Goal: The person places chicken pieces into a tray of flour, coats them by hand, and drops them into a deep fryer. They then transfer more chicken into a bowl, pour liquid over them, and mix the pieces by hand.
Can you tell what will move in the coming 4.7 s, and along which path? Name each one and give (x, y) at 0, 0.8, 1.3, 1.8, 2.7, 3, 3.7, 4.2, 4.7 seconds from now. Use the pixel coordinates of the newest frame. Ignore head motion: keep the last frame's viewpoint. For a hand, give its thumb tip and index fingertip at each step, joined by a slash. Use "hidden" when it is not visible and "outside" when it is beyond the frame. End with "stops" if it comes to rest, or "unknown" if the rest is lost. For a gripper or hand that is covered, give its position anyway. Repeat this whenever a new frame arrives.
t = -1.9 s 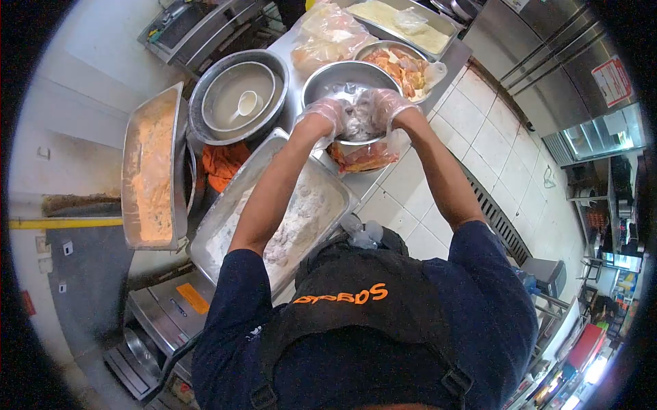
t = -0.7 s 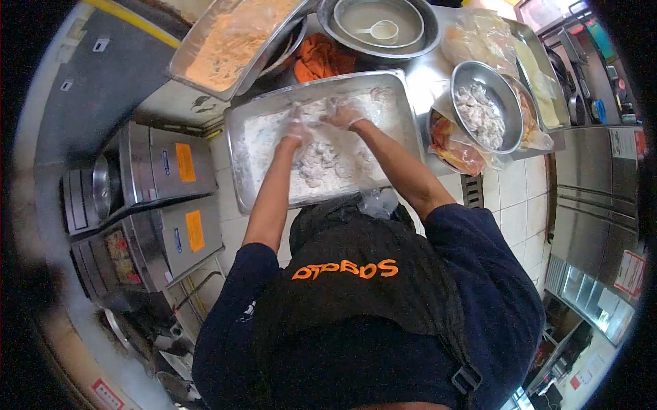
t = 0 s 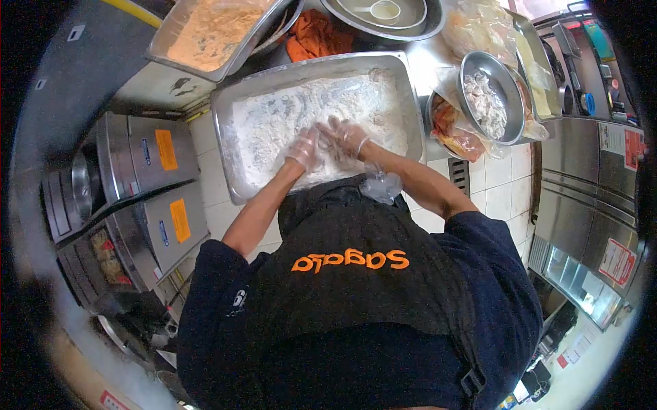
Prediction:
handful of floured chicken pieces: (326, 152) (332, 139) (332, 144) (340, 132) (332, 141) (335, 143) (355, 133) (354, 102) (496, 87)
left hand: (320, 159)/(316, 129) (309, 167)/(302, 131) (310, 156)/(310, 132) (322, 144)/(318, 125) (287, 152)/(276, 129) (283, 151)/(282, 137) (312, 136)/(311, 129) (356, 114)/(354, 99) (505, 96)/(506, 85)
right hand: (334, 141)/(319, 124) (370, 136)/(363, 107) (346, 154)/(344, 125) (348, 129)/(351, 126) (364, 141)/(369, 113) (359, 152)/(361, 143) (361, 126)/(359, 117) (367, 107)/(370, 94) (511, 92)/(510, 87)

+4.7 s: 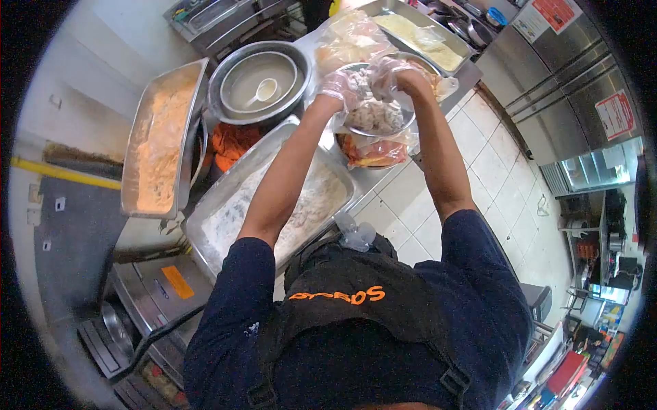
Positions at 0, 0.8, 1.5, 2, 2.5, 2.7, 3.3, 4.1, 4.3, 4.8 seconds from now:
handful of floured chicken pieces: (365, 87) (367, 96) (368, 104) stops
left hand: (362, 93)/(359, 82) (237, 193)/(230, 184) (273, 253)/(253, 239) (266, 240)/(260, 235) (272, 235)/(256, 219) (284, 226)/(258, 216) (272, 227)/(261, 221) (265, 242)/(261, 234) (263, 241)/(261, 232) (262, 240)/(255, 231)
right hand: (374, 82)/(374, 78) (327, 116)/(327, 110) (278, 210)/(271, 199) (295, 214)/(295, 208) (314, 197)/(317, 188) (307, 211)/(303, 183) (290, 193)/(291, 192) (315, 210)/(315, 199) (310, 209)/(310, 203) (310, 185)/(307, 183)

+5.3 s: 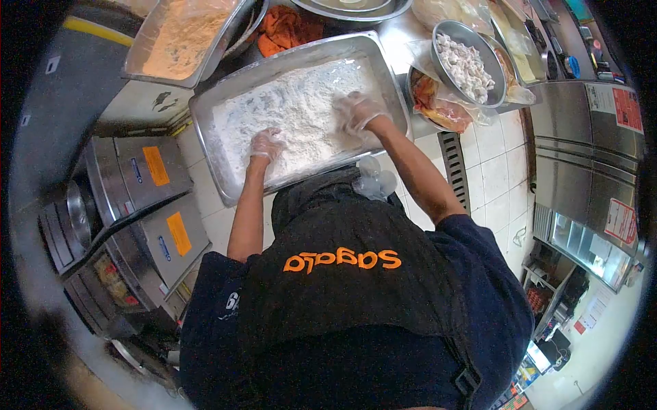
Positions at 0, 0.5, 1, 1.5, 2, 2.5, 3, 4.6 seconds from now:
small handful of floured chicken pieces: (346, 106) (357, 99) (362, 118) (369, 104) (367, 85) (494, 28) hidden hidden
left hand: (283, 143)/(277, 131) (280, 144)/(274, 132) (281, 140)/(277, 129) (275, 139)/(268, 128) (308, 118)/(303, 102) (443, 47)/(451, 28) (468, 50)/(476, 49) (308, 133)/(302, 126)
right hand: (346, 120)/(342, 102) (355, 100)/(353, 94) (367, 123)/(360, 118) (365, 100)/(365, 101) (369, 95)/(367, 85) (508, 55)/(497, 37) (499, 78)/(497, 67) (304, 142)/(306, 122)

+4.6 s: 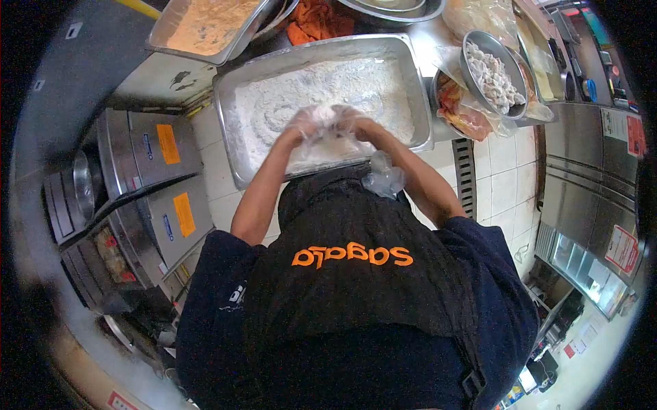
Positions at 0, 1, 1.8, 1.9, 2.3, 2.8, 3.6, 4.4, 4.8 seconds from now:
long metal spatula: hidden hidden hidden hidden (127, 325) (127, 325) (131, 330) (125, 319) (97, 290)
left hand: (333, 124)/(327, 117) (273, 122)/(288, 113) (249, 226)/(256, 218) (263, 229)/(269, 224) (256, 285)/(255, 278) (253, 354)/(253, 349) (181, 340)/(181, 332) (163, 328)/(167, 321) (145, 302)/(148, 294)
right hand: (328, 132)/(330, 113) (297, 115)/(303, 102) (309, 71)/(318, 66) (275, 63)/(285, 73) (158, 264)/(160, 261) (156, 380)/(151, 376) (128, 333)/(127, 327) (139, 327)/(142, 326) (108, 307)/(105, 301)

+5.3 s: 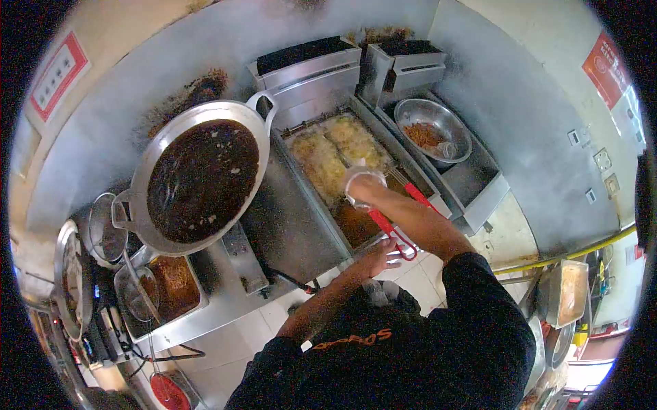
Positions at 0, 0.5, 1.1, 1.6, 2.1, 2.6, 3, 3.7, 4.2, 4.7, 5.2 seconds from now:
long metal spatula: (355, 174) (368, 167) (370, 161) (349, 160) (366, 173) (366, 158) (354, 154) (361, 159) (365, 163) (369, 191) (372, 163)
right hand: (355, 188)/(356, 190) (378, 179)/(382, 178) (399, 177)/(411, 180) (362, 162)/(362, 157) (372, 175)/(380, 171) (394, 163)/(408, 161) (363, 151)/(362, 145) (366, 146)/(361, 139) (385, 153)/(387, 153) (391, 201)/(394, 204) (402, 182)/(409, 177)

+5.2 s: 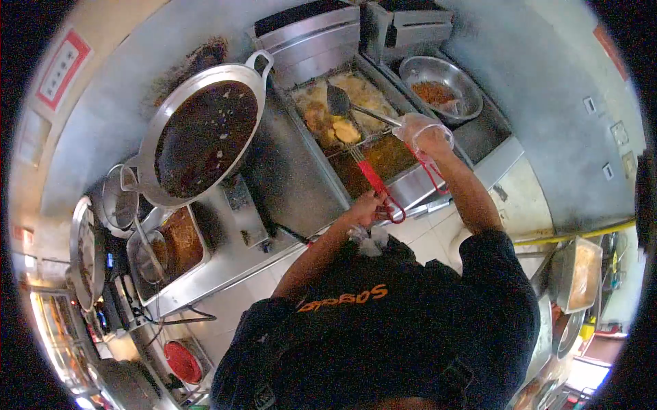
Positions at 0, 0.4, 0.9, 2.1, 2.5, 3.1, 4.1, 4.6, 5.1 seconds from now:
long metal spatula: (372, 114) (383, 101) (389, 99) (406, 117) (405, 98) (395, 109) (403, 99) (381, 95) (387, 105)
right hand: (400, 129)/(408, 126) (387, 97)/(391, 96) (405, 101)/(411, 100) (416, 118)/(426, 121) (432, 100)/(439, 98) (408, 111)/(410, 110) (421, 97)/(425, 95) (388, 87)/(390, 90) (398, 106)/(404, 103)

